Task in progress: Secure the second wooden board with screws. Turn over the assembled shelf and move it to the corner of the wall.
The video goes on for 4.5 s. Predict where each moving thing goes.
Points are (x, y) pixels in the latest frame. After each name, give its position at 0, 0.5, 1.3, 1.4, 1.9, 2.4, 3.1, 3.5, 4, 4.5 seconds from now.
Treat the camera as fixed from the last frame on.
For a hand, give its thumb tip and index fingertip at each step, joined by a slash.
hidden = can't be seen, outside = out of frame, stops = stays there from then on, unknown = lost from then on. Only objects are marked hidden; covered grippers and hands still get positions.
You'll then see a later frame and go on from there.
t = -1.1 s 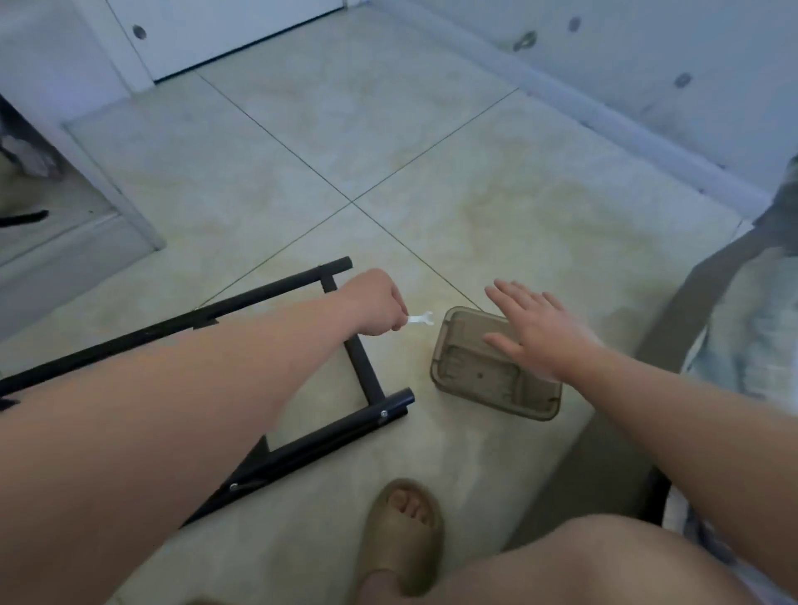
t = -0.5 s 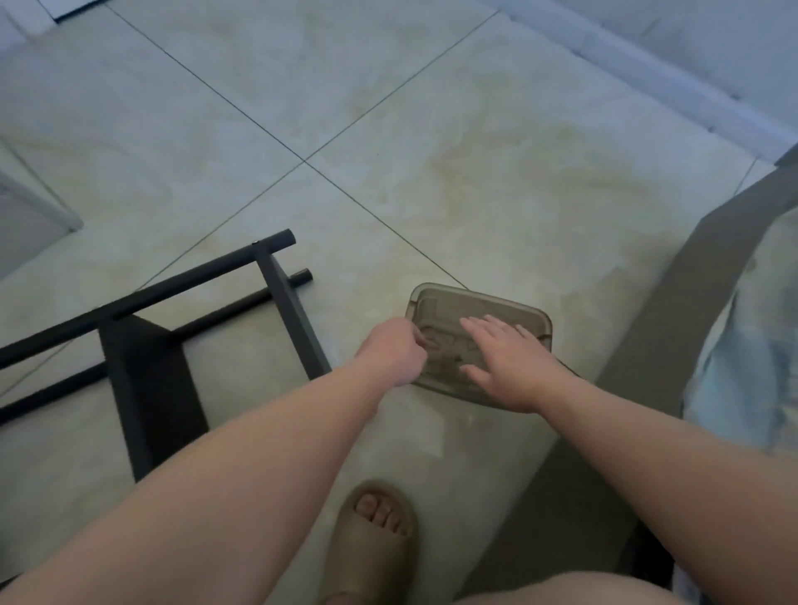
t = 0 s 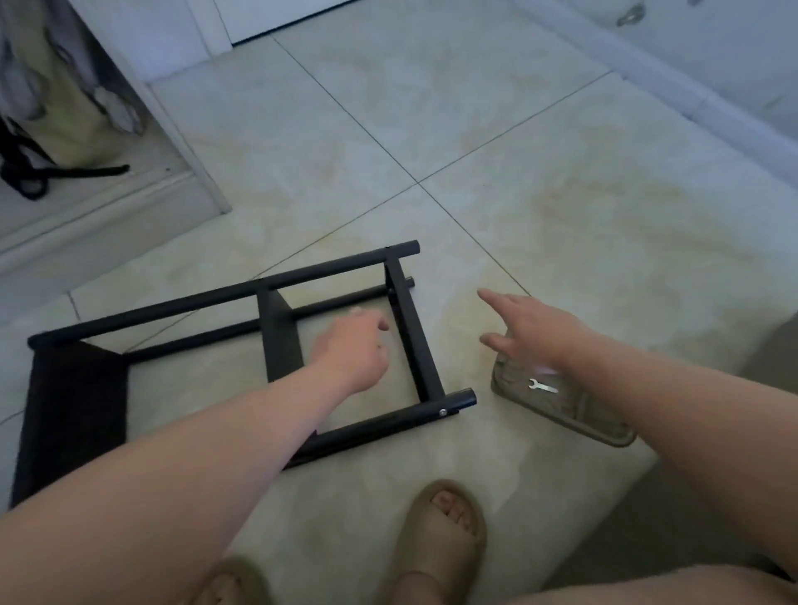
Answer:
black three-tier shelf: (277, 368) (275, 378) (279, 280) (280, 248) (318, 161) (339, 171) (363, 157) stops
left hand: (380, 342)/(385, 323) (274, 376)/(256, 348) (254, 281)/(233, 263) (255, 252)/(226, 236) (301, 200)/(281, 186) (305, 223)/(308, 217) (144, 350)/(108, 274) (179, 400)/(138, 350) outside unknown
right hand: (482, 330)/(479, 283) (408, 346)/(415, 305) (390, 168)/(388, 144) (380, 99)/(374, 72) outside (302, 9)/outside (199, 304)/(153, 158) (240, 388)/(247, 317) outside unknown

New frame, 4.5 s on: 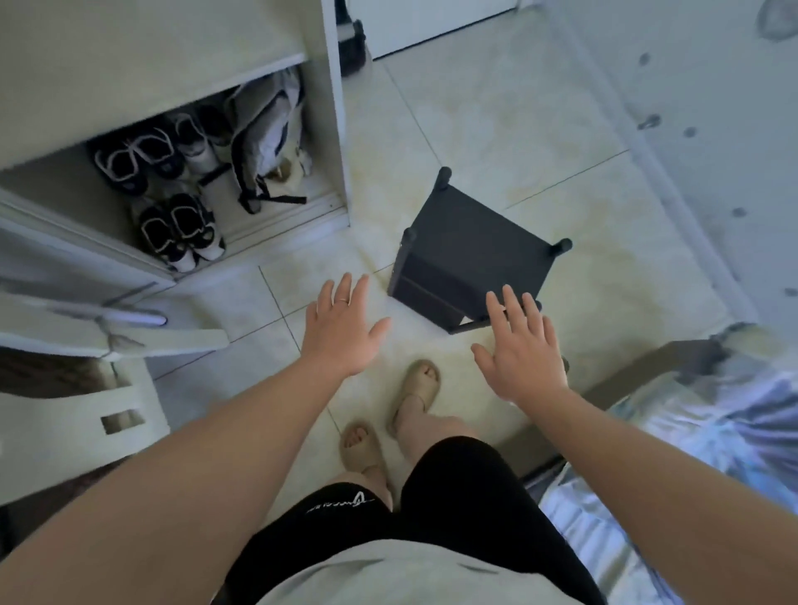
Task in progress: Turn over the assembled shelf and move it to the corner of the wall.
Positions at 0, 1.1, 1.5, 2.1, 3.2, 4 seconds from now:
black three-tier shelf: (468, 259) (483, 252) (512, 157) (582, 34) (634, 23) (643, 26)
left hand: (383, 312)/(360, 271) (486, 162)/(463, 172) (511, 36)/(487, 48) outside outside outside
right hand: (476, 337)/(495, 288) (564, 228)/(574, 229) (615, 86)/(624, 93) outside outside outside

